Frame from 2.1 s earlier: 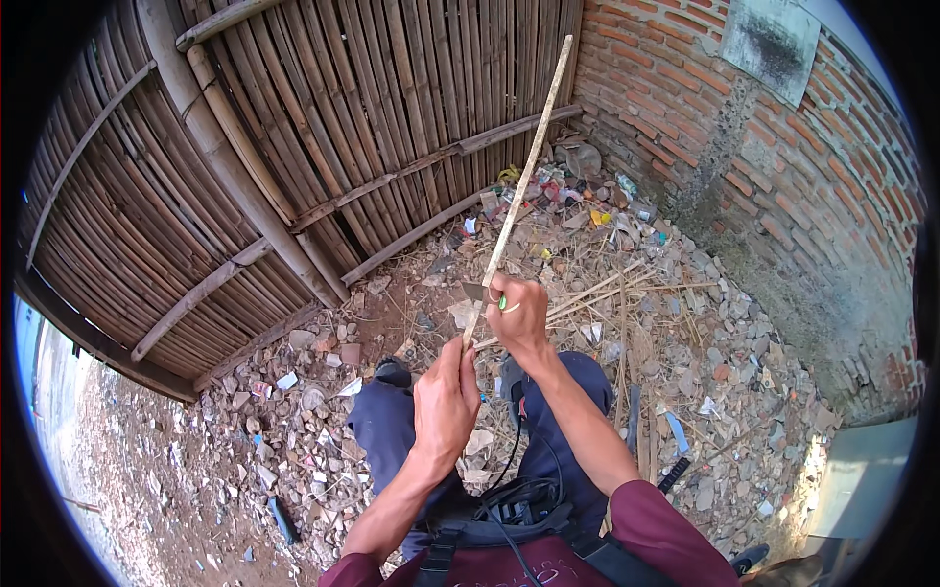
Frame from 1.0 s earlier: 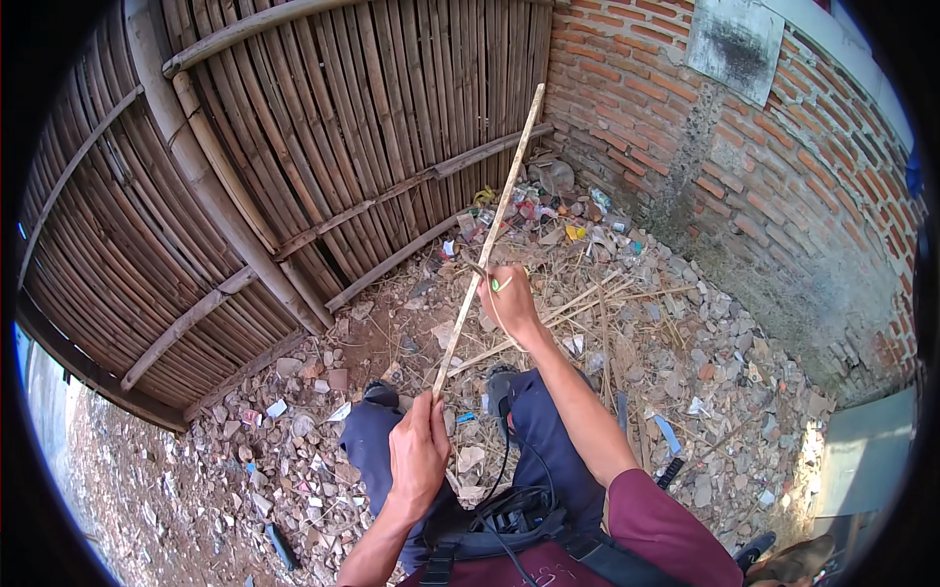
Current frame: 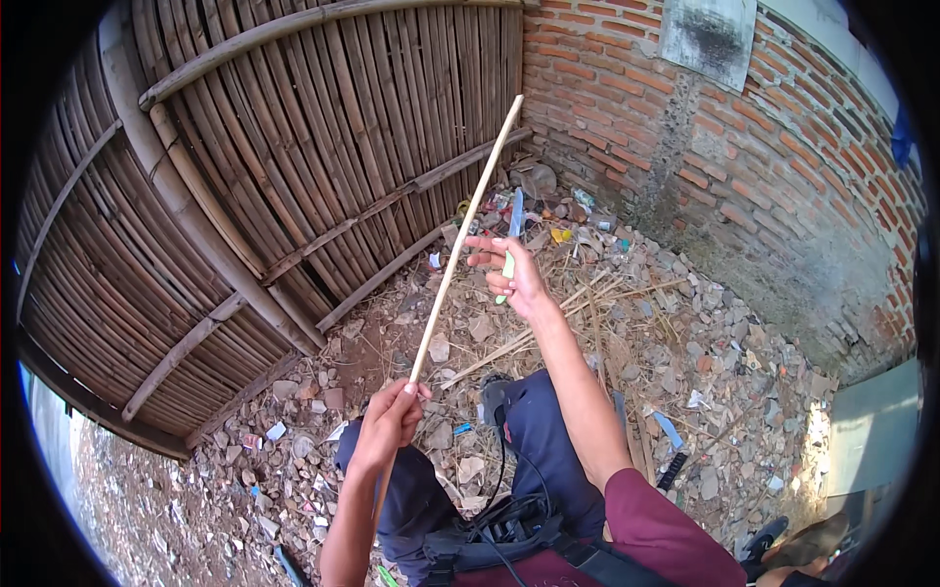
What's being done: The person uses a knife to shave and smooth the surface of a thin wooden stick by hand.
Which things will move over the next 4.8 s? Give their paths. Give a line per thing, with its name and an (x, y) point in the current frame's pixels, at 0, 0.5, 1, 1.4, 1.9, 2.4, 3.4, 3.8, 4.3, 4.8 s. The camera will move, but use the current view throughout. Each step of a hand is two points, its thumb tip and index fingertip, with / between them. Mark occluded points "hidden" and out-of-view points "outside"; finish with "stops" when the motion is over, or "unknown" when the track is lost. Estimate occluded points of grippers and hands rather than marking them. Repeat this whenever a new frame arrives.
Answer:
thin bamboo stick: (426, 338) (455, 318) (441, 305) (444, 309) (438, 314) (430, 314) (419, 329) (387, 344) (401, 348) (403, 350)
small green-handled knife: (513, 247) (497, 267) (475, 281) (455, 295) (453, 300) (440, 304) (434, 315) (519, 310) (600, 471) (590, 459)
left hand: (407, 388)/(425, 402) (439, 349)/(445, 347) (437, 339)/(445, 348) (437, 350)/(431, 358) (432, 367)/(423, 377) (424, 367)/(415, 377) (414, 376)/(409, 388) (382, 381)/(386, 394) (393, 379)/(391, 390) (399, 386)/(392, 396)
right hand: (494, 249)/(475, 244) (468, 269)/(453, 262) (467, 285)/(453, 278) (459, 290)/(454, 286) (452, 288)/(451, 292) (440, 297)/(440, 300) (429, 319)/(426, 328) (513, 317)/(503, 324) (600, 472)/(604, 473) (597, 465)/(600, 468)

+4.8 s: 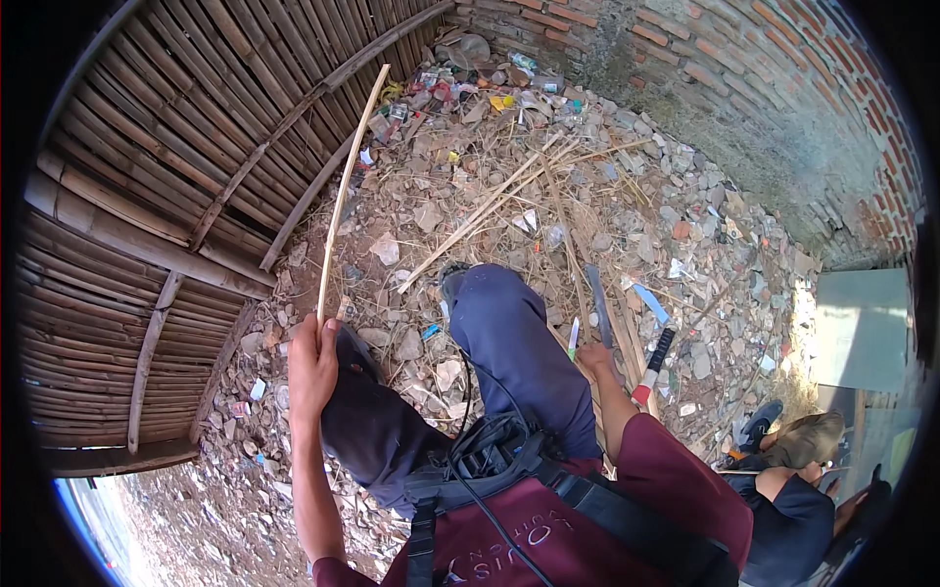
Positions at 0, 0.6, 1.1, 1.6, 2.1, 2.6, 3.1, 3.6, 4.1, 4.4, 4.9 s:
thin bamboo stick: (325, 276) (334, 275) (341, 297) (339, 292) (341, 291) (341, 296) (338, 298) (342, 297) stops
machete with brown handle: (602, 308) (602, 308) (602, 308) (595, 300) (460, 210) (346, 244) (339, 249) (346, 248) (354, 244) (358, 243) (379, 232)
left hand: (329, 320)/(327, 332) (334, 289)/(329, 288) (352, 290)/(347, 294) (355, 270)/(352, 267) (359, 269)/(352, 262) (359, 271)/(351, 264) (354, 274)/(353, 271) (357, 270)/(355, 268) (361, 271)/(356, 267) stops
right hand: (581, 351)/(585, 352) (603, 363)/(616, 361) (599, 359)/(610, 361) (606, 336)/(611, 334) (512, 269)/(514, 268) (417, 280)/(417, 273) (418, 276)/(418, 268) (426, 273)/(420, 261) (422, 277)/(422, 266) (425, 276)/(421, 268) (433, 272)/(436, 264)

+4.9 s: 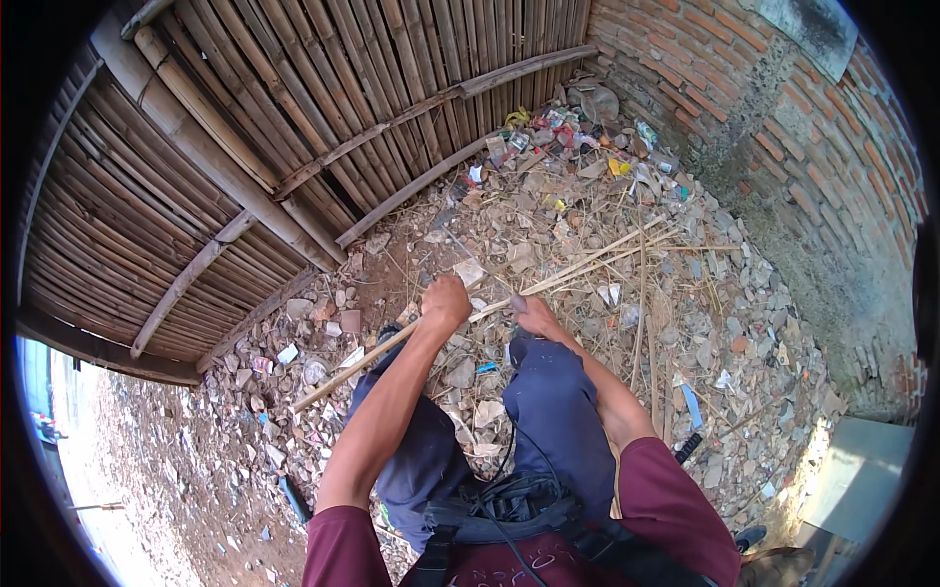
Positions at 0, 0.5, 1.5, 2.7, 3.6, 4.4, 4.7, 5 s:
thin bamboo stick: (432, 314) (424, 317) (427, 316) (426, 315) (426, 295) (464, 283) (501, 271) (522, 282)
machete with brown handle: (485, 267) (456, 275) (478, 270) (476, 284) (630, 342) (634, 383) stops
left hand: (458, 299)/(449, 292) (450, 298)/(446, 294) (456, 298)/(452, 293) (454, 294)/(447, 292) (449, 287)/(441, 289) (481, 273)/(477, 290) (499, 287)/(499, 299) (501, 320)/(491, 324)
right hand: (513, 317)/(517, 309) (503, 322)/(506, 313) (509, 321)/(511, 310) (501, 324)/(506, 321) (629, 386)/(634, 383) (593, 420)/(596, 428) stops

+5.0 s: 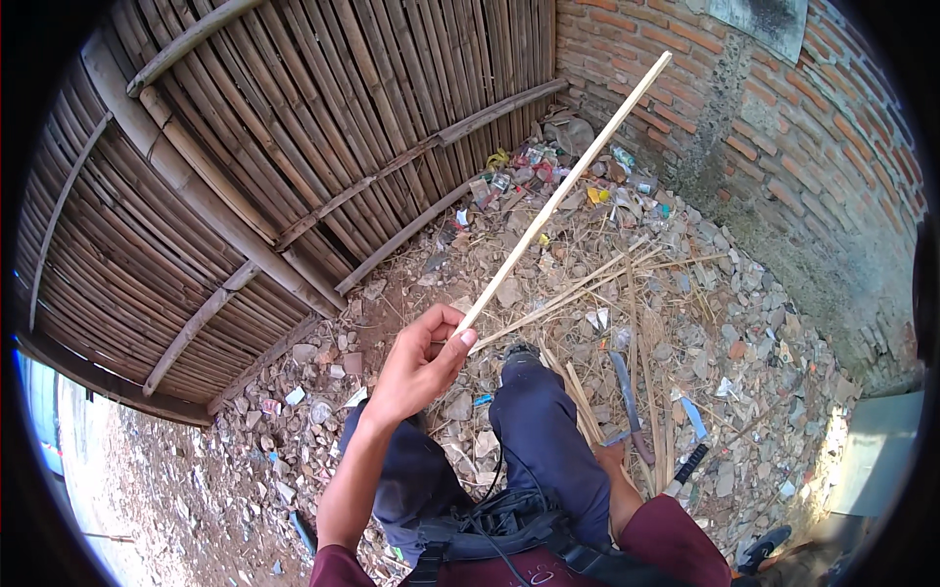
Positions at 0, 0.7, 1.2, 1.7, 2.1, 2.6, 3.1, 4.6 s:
thin bamboo stick: (482, 302) (489, 319) (441, 321) (422, 318) (435, 287) (435, 301) (443, 319) (399, 383)
small green-handled knife: (607, 442) (662, 438) (560, 312) (434, 280) (438, 254) (434, 265) (466, 224) (522, 210)
left hand: (464, 336)/(458, 340) (443, 365)/(460, 389) (429, 355)/(442, 366) (418, 330)/(432, 337) (435, 288)/(451, 301) (436, 294)/(447, 304) (440, 313)/(447, 323) (399, 390)/(415, 396)
right hand: (595, 444)/(603, 446) (652, 436)/(653, 434) (575, 296)/(556, 284) (464, 273)/(457, 265) (471, 250)/(462, 244) (465, 264)/(462, 260) (486, 232)/(481, 229) (524, 221)/(518, 231)

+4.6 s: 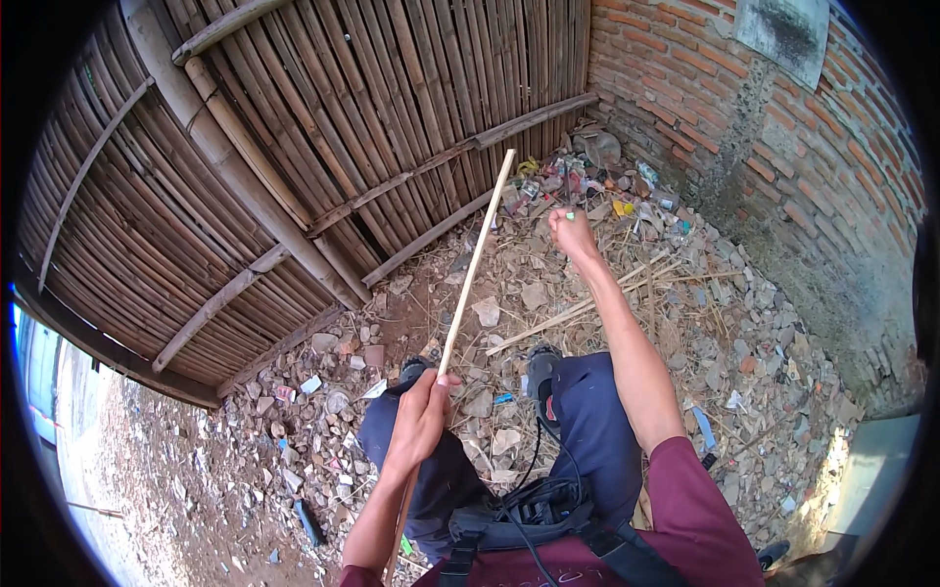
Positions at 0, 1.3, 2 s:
thin bamboo stick: (444, 367) (479, 298) (473, 411)
small green-handled knife: (570, 210) (501, 240) (566, 196)
left hand: (445, 373)/(457, 380) (484, 296)/(479, 303) (471, 421)/(464, 427)
right hand: (563, 222)/(557, 231) (507, 241)/(499, 234) (558, 203)/(560, 209)

